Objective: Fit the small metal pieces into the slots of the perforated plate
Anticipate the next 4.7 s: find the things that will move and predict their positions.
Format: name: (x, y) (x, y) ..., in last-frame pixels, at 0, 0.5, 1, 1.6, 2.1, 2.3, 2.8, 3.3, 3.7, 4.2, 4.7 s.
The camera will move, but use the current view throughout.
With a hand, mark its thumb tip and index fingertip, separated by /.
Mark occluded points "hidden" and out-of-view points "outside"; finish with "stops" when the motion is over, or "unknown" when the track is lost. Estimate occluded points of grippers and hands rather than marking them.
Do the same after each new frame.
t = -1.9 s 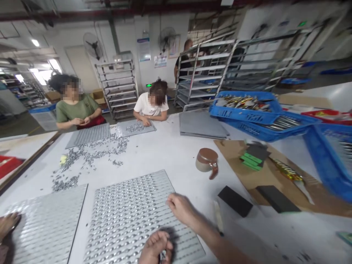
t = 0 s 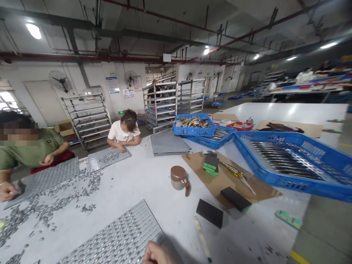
right hand: (144, 260)/(146, 261) (152, 253)/(151, 255) (157, 242)/(157, 251) (148, 241)/(147, 248) outside outside (149, 246)/(148, 248) (147, 241)/(147, 246) (147, 241)/(146, 246) (146, 237)/(146, 241) (145, 237)/(146, 241)

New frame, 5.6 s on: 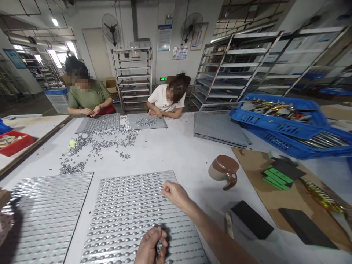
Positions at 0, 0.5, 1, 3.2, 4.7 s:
handful of small metal pieces: (159, 246) (159, 249) hidden hidden (127, 248)
right hand: (163, 191)/(163, 192) (162, 196)/(162, 200) (169, 243)/(172, 254) (169, 244)/(167, 251) (172, 208)/(170, 210)

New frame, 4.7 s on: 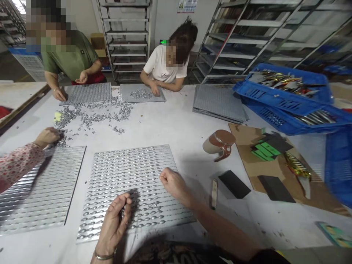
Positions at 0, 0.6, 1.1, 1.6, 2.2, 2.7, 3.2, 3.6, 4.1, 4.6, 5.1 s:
handful of small metal pieces: (123, 210) (120, 215) (118, 218) (119, 219) (119, 220) (120, 220) (120, 224) (119, 228) (119, 226) stops
right hand: (163, 177)/(162, 178) (152, 202)/(153, 210) (155, 198)/(154, 204) (157, 201)/(155, 207) (158, 204)/(156, 206) (159, 200)/(157, 206) (157, 203)/(159, 211) (153, 205)/(154, 211) (156, 201)/(154, 207) (155, 201)/(154, 209) (165, 201)/(167, 205)

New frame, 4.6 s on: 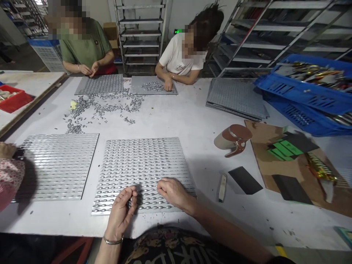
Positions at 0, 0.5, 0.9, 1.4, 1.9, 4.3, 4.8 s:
handful of small metal pieces: (129, 202) (130, 202) (131, 203) (133, 202) (135, 203) hidden (149, 207)
right hand: (161, 188)/(160, 194) (171, 188)/(173, 192) (166, 190)/(166, 194) (166, 190)/(168, 193) (182, 177)/(180, 176) (166, 174)/(162, 171) (178, 174)/(175, 179)

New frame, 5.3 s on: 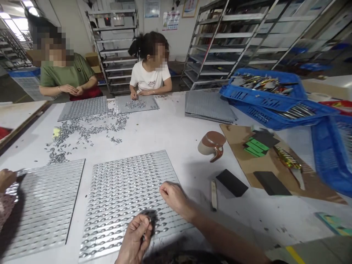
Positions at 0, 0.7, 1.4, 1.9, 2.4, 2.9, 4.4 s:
handful of small metal pieces: (144, 235) (149, 233) (148, 231) (149, 241) (149, 237) (150, 238) (151, 239)
left hand: (150, 218)/(148, 224) (154, 216)/(155, 222) (154, 219)/(156, 218) (156, 225)/(156, 229) (156, 222)/(155, 224) (156, 222)/(156, 220) (155, 220)/(160, 224)
right hand: (163, 189)/(161, 193) (163, 208)/(163, 212) (170, 207)/(167, 208) (163, 194)/(163, 198) (162, 220)/(161, 221) (167, 202)/(169, 206) (167, 202)/(169, 209)

